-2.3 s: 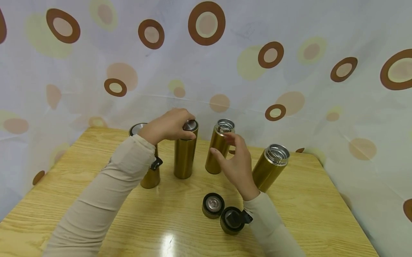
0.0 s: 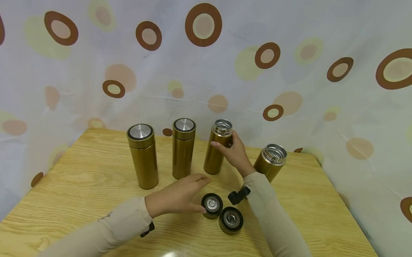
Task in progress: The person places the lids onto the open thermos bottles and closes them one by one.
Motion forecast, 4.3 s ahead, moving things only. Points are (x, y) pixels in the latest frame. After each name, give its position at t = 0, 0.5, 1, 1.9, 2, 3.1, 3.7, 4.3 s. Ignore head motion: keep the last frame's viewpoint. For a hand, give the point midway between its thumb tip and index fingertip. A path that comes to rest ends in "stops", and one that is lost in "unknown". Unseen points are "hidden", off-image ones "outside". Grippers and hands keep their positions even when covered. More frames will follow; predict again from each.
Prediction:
gold thermos lid: (212, 206) (211, 206) (212, 206) (210, 178) (209, 172) (202, 132) (204, 120) (215, 114)
left hand: (213, 192) (218, 202) (218, 202) (216, 178) (215, 172) (206, 131) (210, 118) (220, 113)

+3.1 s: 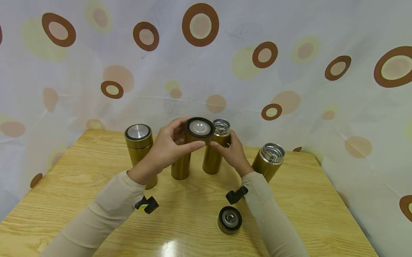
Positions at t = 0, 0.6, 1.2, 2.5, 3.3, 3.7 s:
gold thermos lid: (200, 131) (201, 120) (212, 114) (223, 121) stops
left hand: (204, 131) (208, 118) (217, 113) (234, 120) (232, 121) (229, 124)

